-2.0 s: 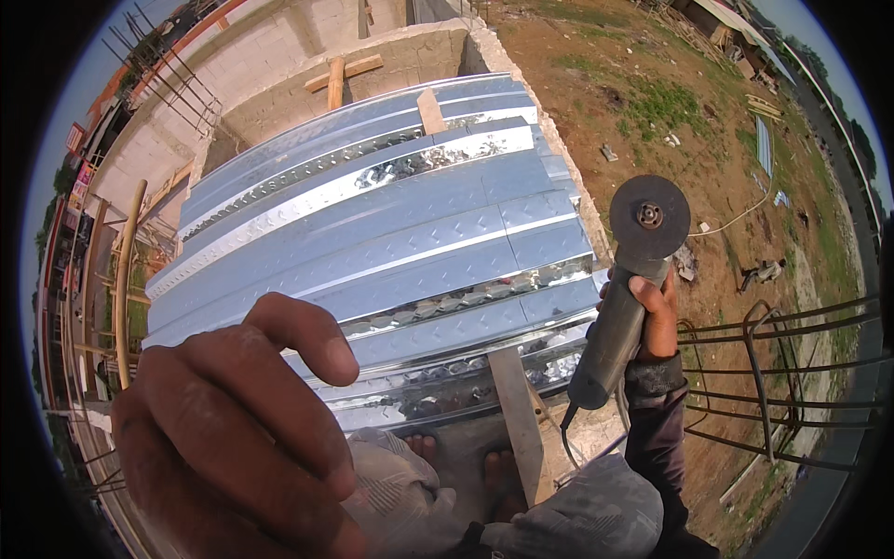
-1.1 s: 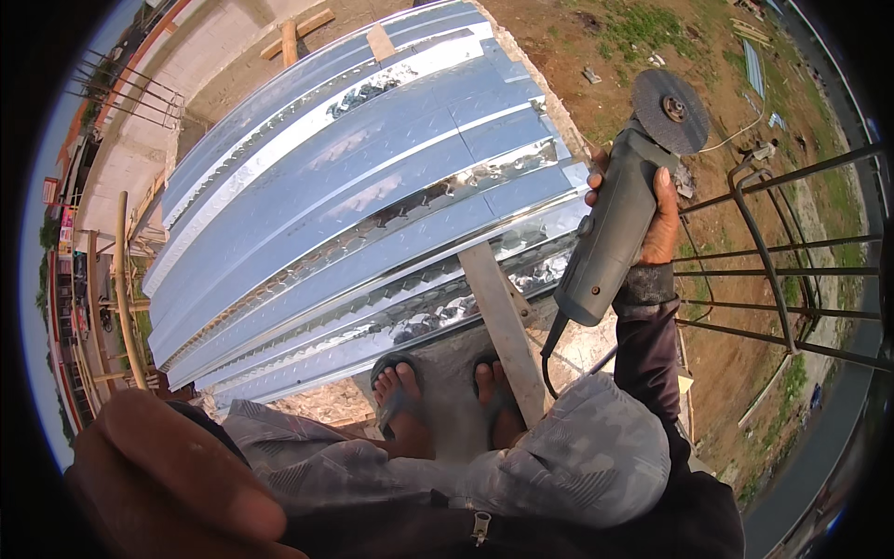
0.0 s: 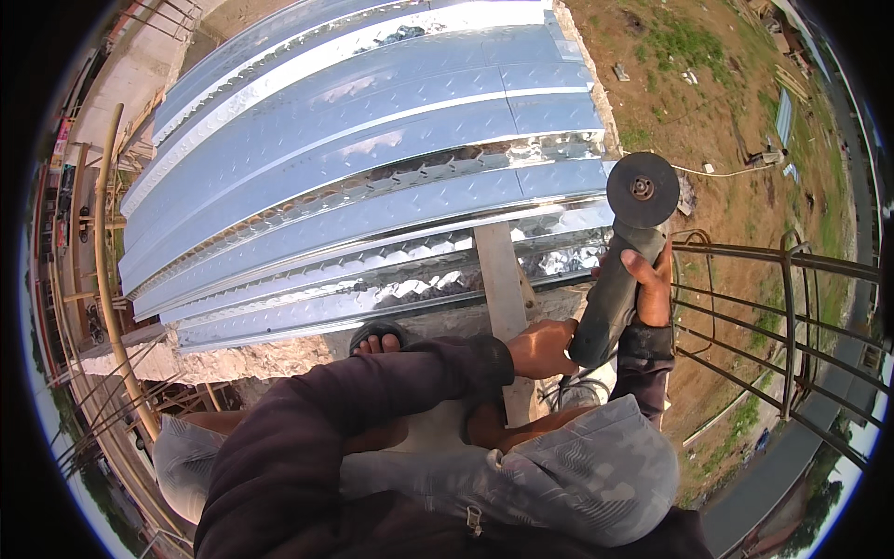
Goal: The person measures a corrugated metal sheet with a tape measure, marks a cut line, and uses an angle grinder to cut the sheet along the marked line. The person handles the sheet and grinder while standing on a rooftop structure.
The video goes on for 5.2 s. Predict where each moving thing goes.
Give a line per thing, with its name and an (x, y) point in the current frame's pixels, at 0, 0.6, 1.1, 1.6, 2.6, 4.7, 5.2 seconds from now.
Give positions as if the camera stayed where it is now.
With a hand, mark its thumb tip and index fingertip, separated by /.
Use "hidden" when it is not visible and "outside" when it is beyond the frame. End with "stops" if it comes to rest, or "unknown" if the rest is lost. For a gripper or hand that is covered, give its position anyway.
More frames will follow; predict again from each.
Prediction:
angle grinder: (624, 266) (620, 237) (639, 242) (648, 229) (631, 276) (599, 342) (599, 342)
left hand: (572, 365)/(571, 336) (606, 280)/(612, 271) (622, 351)/(624, 321) (521, 357)/(529, 306) (618, 377)/(596, 295) unknown
right hand: (633, 251)/(640, 225) (644, 228)/(648, 206) (644, 216)/(632, 202) (641, 219)/(637, 200) (631, 254)/(654, 222) unknown

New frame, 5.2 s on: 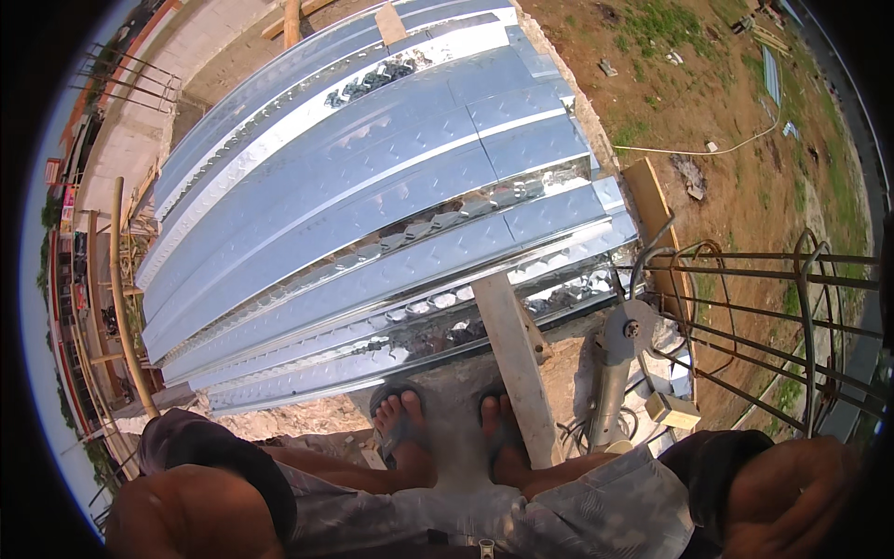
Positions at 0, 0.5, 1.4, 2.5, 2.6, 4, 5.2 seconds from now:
clear safety glasses with black frame: hidden hidden (469, 188) (477, 146) (463, 145) (596, 261) (506, 201)

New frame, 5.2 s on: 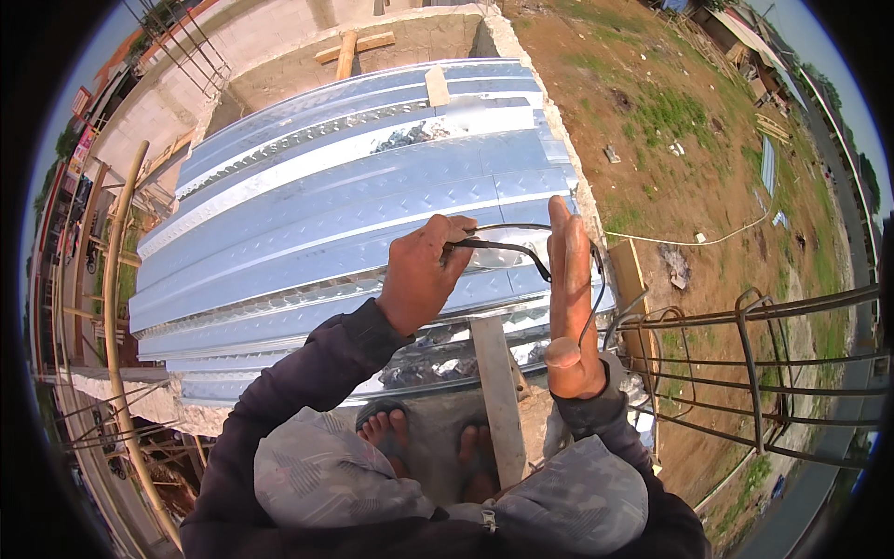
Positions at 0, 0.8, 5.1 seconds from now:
clear safety glasses with black frame: (524, 246) (520, 226) hidden
right hand: (550, 355)/(581, 213) (471, 284)/(472, 300) unknown

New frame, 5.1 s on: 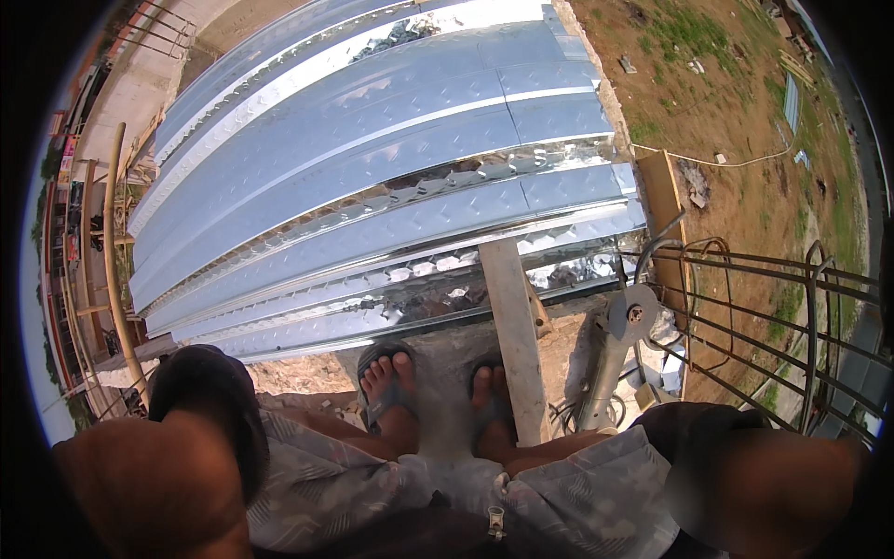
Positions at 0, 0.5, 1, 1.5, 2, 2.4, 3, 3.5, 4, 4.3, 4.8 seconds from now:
angle grinder: (615, 352) (615, 352) (615, 352) (621, 340) (665, 269) (640, 269) (670, 248) (673, 252) (664, 261) (627, 297) (602, 293)

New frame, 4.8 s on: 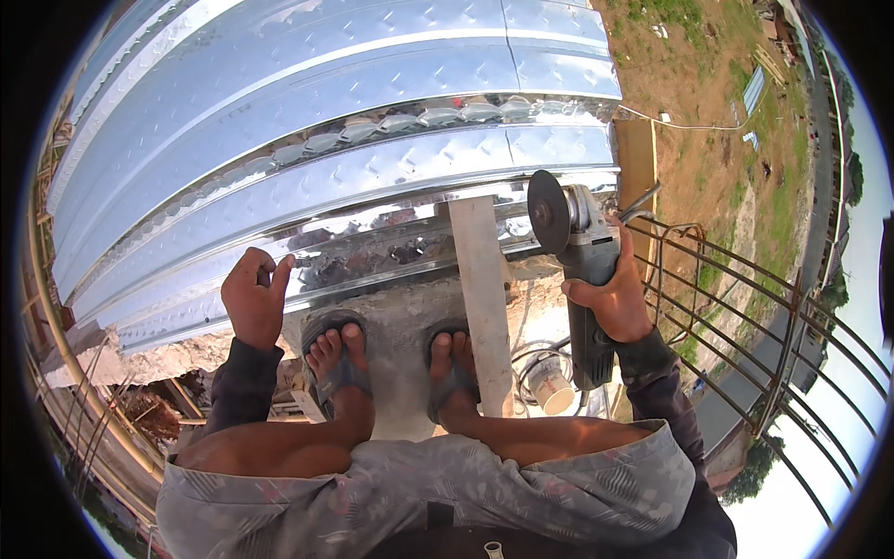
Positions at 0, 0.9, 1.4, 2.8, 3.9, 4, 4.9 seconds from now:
angle grinder: (588, 273) (579, 274) (582, 275) (579, 269) (586, 252) (586, 248) (583, 241)
left hand: (292, 268)/(271, 251) (300, 218)/(295, 208) (298, 216)/(296, 208) (300, 213)/(298, 205) (292, 215)/(293, 206) (294, 215)/(294, 206) (300, 215)/(298, 207)
right hand: (574, 284)/(604, 219) (566, 278)/(595, 216) (567, 276)/(593, 215) (561, 269)/(590, 207) (556, 249)/(597, 189) (555, 246)/(596, 186) (556, 238)/(594, 178)

